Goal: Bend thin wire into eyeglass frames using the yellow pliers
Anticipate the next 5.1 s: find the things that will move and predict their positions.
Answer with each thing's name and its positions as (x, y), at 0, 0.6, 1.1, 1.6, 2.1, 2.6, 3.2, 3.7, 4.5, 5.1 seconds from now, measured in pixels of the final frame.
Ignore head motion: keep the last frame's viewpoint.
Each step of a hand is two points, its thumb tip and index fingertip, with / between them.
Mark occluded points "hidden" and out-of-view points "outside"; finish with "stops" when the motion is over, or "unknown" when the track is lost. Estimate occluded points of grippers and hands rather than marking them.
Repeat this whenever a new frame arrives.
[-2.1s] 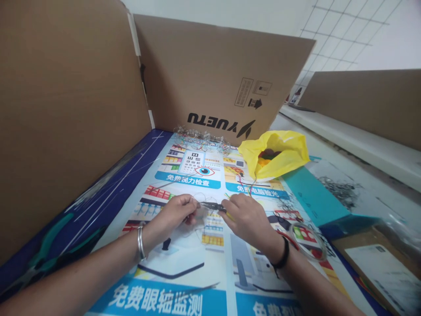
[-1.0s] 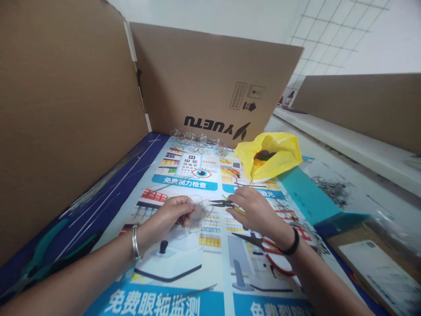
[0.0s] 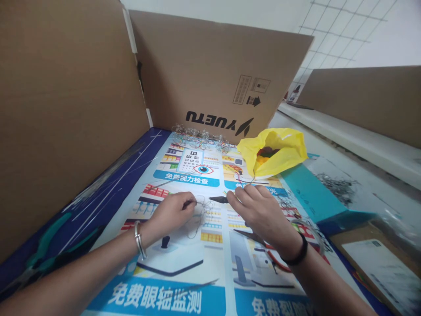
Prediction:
yellow-handled pliers: (228, 200) (229, 206) (230, 211) (228, 205) (227, 205) hidden hidden hidden hidden hidden
thin wire eyeglass frame: (199, 215) (196, 228) (198, 222) (196, 219) (196, 218) hidden hidden hidden hidden hidden
left hand: (193, 205)/(195, 210) (198, 210)/(196, 211) (195, 210)/(192, 212) (195, 199)/(192, 207) (197, 198)/(198, 198) (202, 201)/(205, 203) (200, 202)/(199, 208) (200, 200)/(196, 208) (201, 201)/(196, 211) (202, 204)/(196, 213)
right hand: (237, 203)/(230, 197) (235, 205)/(239, 211) (233, 213)/(235, 209) (226, 208)/(228, 205) (222, 208)/(222, 207) (225, 205)/(226, 204) (222, 208)/(223, 206) (219, 212)/(224, 211) (220, 218)/(225, 216) (223, 218)/(227, 216)

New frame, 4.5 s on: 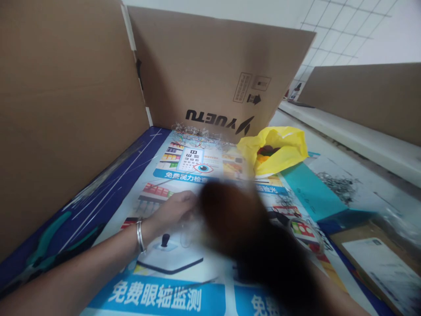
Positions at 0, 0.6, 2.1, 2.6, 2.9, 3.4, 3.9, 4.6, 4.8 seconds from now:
thin wire eyeglass frame: hidden hidden (196, 223) (195, 222) (195, 220) (195, 216) (195, 213) stops
left hand: (201, 199)/(196, 209) (202, 203)/(196, 211) (199, 200)/(196, 204) (197, 200)/(193, 203) (196, 202)/(195, 206) (196, 202)/(196, 207) (190, 194)/(189, 198) stops

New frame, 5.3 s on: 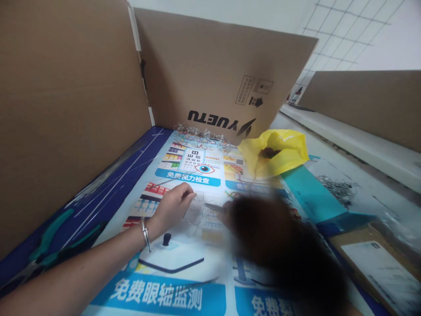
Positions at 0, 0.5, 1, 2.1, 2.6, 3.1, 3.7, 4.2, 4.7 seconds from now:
yellow-handled pliers: (223, 210) (221, 212) (220, 213) (223, 211) (222, 212) (223, 216) (215, 213) (209, 209) (212, 212)
thin wire eyeglass frame: (199, 211) (199, 213) (199, 214) (200, 213) (199, 214) (199, 216) (195, 218) stops
right hand: (222, 214)/(226, 213) (220, 216)/(225, 216) (220, 217)/(223, 217) (224, 214)/(229, 213) (223, 217)/(228, 217) (225, 220)/(229, 219) (214, 217)/(219, 214) (209, 214)/(214, 212) (213, 215)/(216, 214)

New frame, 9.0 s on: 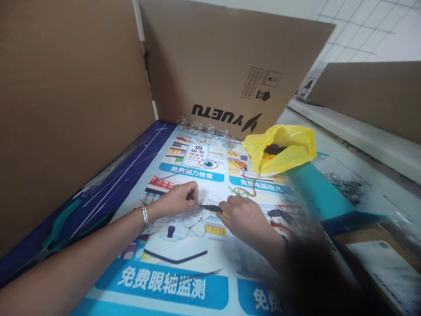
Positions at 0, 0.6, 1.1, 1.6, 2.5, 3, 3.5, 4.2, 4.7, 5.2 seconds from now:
left hand: (193, 202)/(196, 201) (196, 202)/(196, 202) (198, 197)/(197, 199) (197, 195)/(195, 197) (198, 194)/(197, 197) (198, 194)/(197, 196) (197, 194)/(196, 194) (196, 197)/(197, 197) (196, 197)/(196, 198) (197, 202)/(196, 201)
right hand: (220, 213)/(224, 213) (223, 211)/(226, 214) (224, 210)/(226, 214) (221, 212)/(224, 211) (217, 210)/(220, 205) (217, 210)/(220, 206) (218, 208)/(222, 206) (219, 211)/(223, 207) stops

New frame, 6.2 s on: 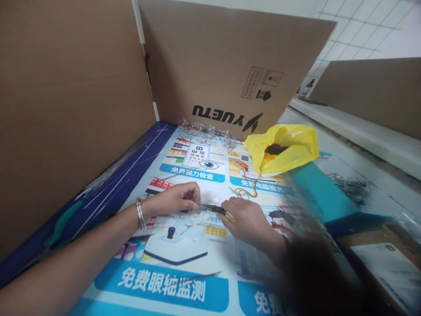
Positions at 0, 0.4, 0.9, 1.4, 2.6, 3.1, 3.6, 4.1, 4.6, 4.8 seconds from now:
yellow-handled pliers: (222, 211) (220, 211) (218, 212) (220, 211) (222, 218) (220, 222) (222, 220) (222, 217) (222, 221) (222, 221)
thin wire eyeglass frame: (195, 219) (194, 220) (194, 220) (194, 219) (194, 229) (191, 235) (192, 230) (192, 227) (191, 232) (192, 232)
left hand: (199, 207)/(198, 202) (200, 207)/(200, 205) (196, 207)/(197, 207) (198, 204)/(197, 205) (201, 215)/(199, 216) (198, 221)/(198, 223) (199, 214)/(202, 211) (202, 203)/(201, 206) (203, 209)/(201, 212) (203, 210)/(201, 212)
right hand: (220, 214)/(225, 213) (220, 214)/(224, 214) (217, 214)/(222, 214) (218, 213)/(223, 213) (219, 225)/(217, 216) (217, 228)/(220, 224) (217, 226)/(220, 223) (218, 225)/(219, 221) (219, 231)/(212, 221) (219, 228)/(213, 222)

